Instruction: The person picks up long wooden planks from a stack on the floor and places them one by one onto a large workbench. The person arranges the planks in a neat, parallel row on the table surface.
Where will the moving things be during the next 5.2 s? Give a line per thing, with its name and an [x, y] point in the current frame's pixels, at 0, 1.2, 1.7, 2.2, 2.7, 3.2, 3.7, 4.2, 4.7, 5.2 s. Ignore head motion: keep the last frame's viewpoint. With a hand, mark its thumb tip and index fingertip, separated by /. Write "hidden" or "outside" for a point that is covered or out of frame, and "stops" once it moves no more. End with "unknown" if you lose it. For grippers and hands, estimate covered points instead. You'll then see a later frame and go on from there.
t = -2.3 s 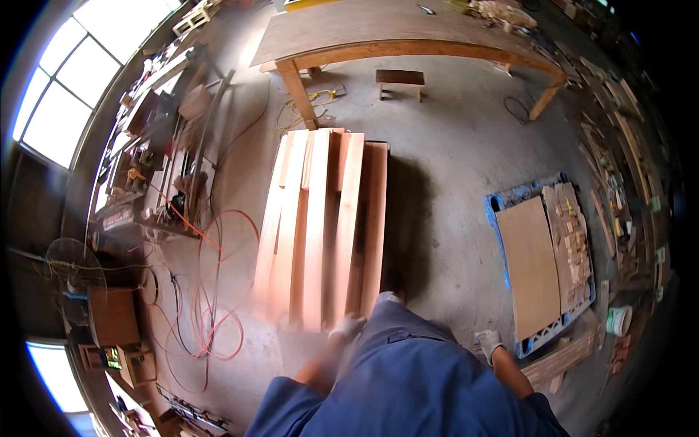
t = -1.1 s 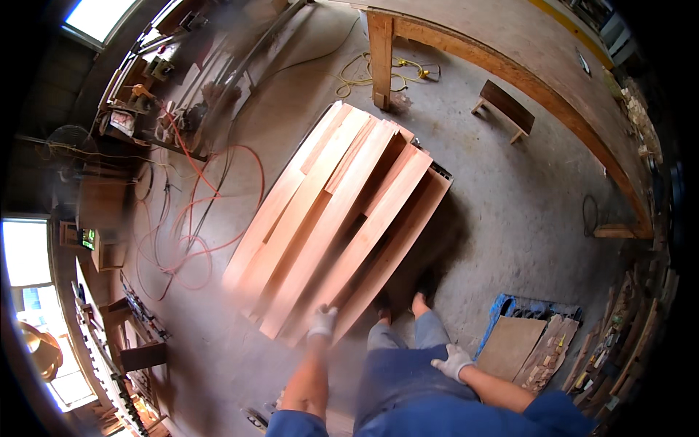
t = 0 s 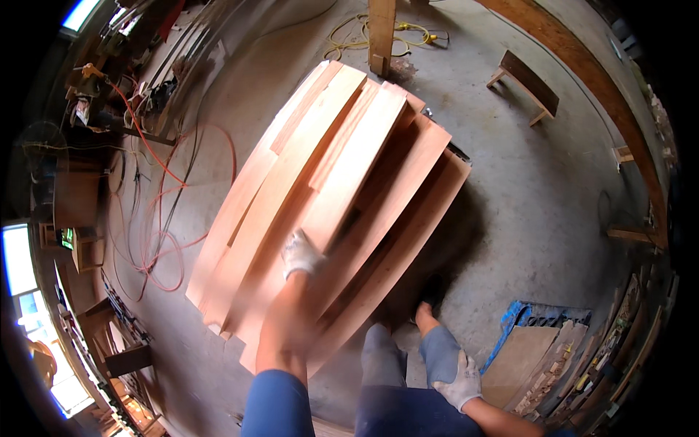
long wooden plank with a short strip attached: [319, 224] [415, 292] [507, 238] [528, 174] [515, 78] [505, 76] [504, 86] [507, 88] [510, 85] [514, 83]
left hand: [326, 260]/[299, 235] [426, 410]/[424, 378] [594, 284]/[598, 239] [607, 148]/[603, 120] [550, 28]/[559, 16] [592, 82]/[580, 45] [611, 107]/[608, 94] [612, 114]/[612, 109] [574, 58]/[571, 35] [584, 47]/[585, 39]
right hand: [437, 387]/[466, 351] [582, 273]/[560, 270] [643, 242]/[632, 237] [646, 193]/[638, 190] [638, 139]/[631, 137] [623, 114]/[622, 97] [621, 122]/[616, 100] [635, 154]/[633, 133] [636, 134]/[628, 105] [641, 126]/[631, 118]

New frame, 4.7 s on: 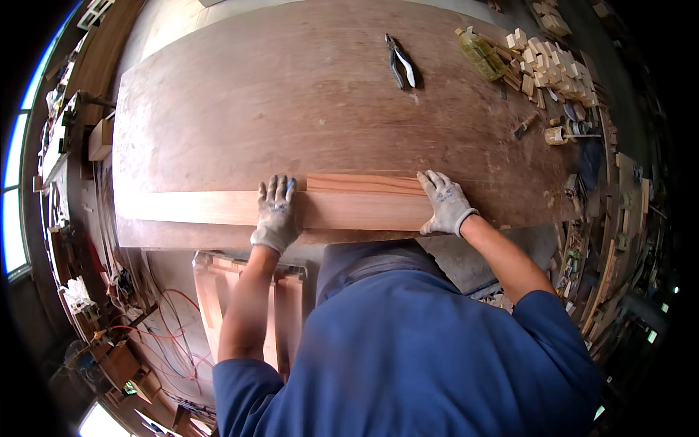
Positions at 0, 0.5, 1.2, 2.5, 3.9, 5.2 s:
long wooden plank with a short strip attached: [295, 209] [292, 213] [283, 194] [290, 193] [283, 193] [289, 190]
left hand: [301, 219]/[292, 181] [299, 212]/[299, 193] [276, 226]/[270, 205] [370, 222]/[367, 188] [341, 248]/[322, 218] [399, 232]/[414, 201]
right hand: [423, 230]/[422, 174] [429, 221]/[428, 191] [418, 214]/[414, 187] [393, 228]/[399, 184] [416, 231]/[428, 191] [417, 235]/[423, 203]

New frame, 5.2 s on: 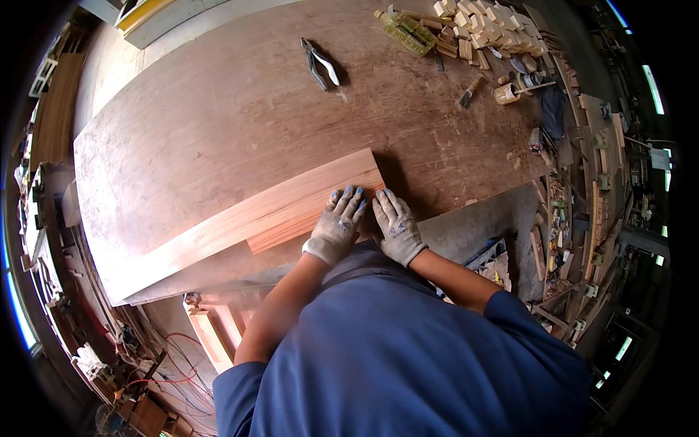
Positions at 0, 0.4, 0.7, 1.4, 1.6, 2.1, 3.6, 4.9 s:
long wooden plank with a short strip attached: [240, 222] [241, 222] [238, 225] [234, 225] [234, 224] [221, 224] [216, 220] [218, 209]
left hand: [358, 235]/[364, 201] [327, 247]/[317, 215] [290, 246]/[265, 219] [272, 255]/[250, 247] [277, 246]/[255, 240] [244, 233]/[238, 228] [248, 213]/[239, 221] [257, 189]/[262, 192]
right hand: [377, 233]/[375, 200] [376, 223]/[378, 188] [370, 216]/[372, 177] [376, 188]/[391, 172] [370, 182]/[384, 176] [373, 163]/[379, 169] [388, 135]/[385, 140] [375, 116]/[376, 128]

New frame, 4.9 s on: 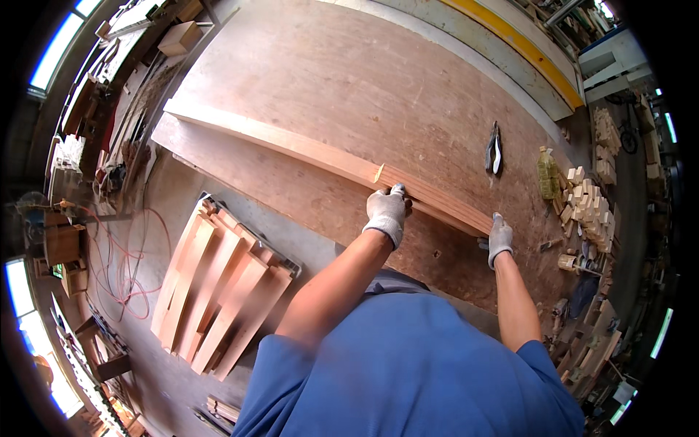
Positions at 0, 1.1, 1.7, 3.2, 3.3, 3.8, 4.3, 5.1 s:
long wooden plank with a short strip attached: [349, 167] [334, 174] [355, 198] [405, 131] [405, 131] [405, 131] [405, 131] [416, 107]
black and white handled pliers: [495, 150] [495, 150] [495, 150] [495, 150] [495, 150] [493, 146] [519, 217] [534, 227]
left hand: [400, 185]/[402, 191] [376, 196]/[375, 202] [361, 218]/[358, 217] [370, 225]/[346, 179] [368, 226]/[344, 179] stops
right hand: [498, 211]/[488, 218] [480, 243]/[476, 247] [463, 252]/[453, 263] [480, 178]/[491, 177] [478, 173]/[490, 171] [478, 169]/[495, 162] [509, 237]/[522, 229] [485, 203]/[497, 176]

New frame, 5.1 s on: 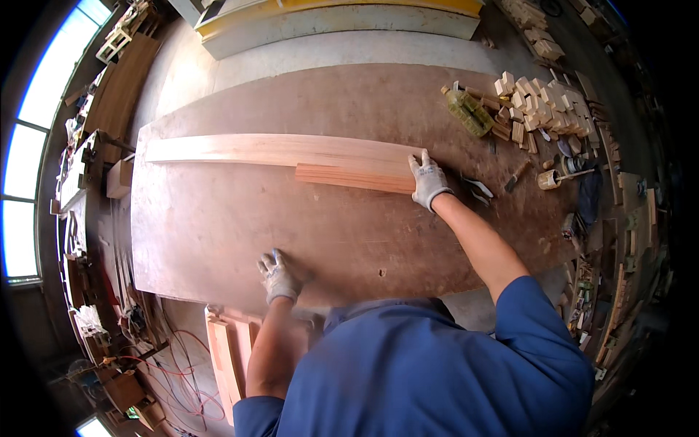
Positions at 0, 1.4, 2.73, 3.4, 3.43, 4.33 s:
right hand: [416, 187]/[412, 154] [393, 248]/[403, 218] unknown

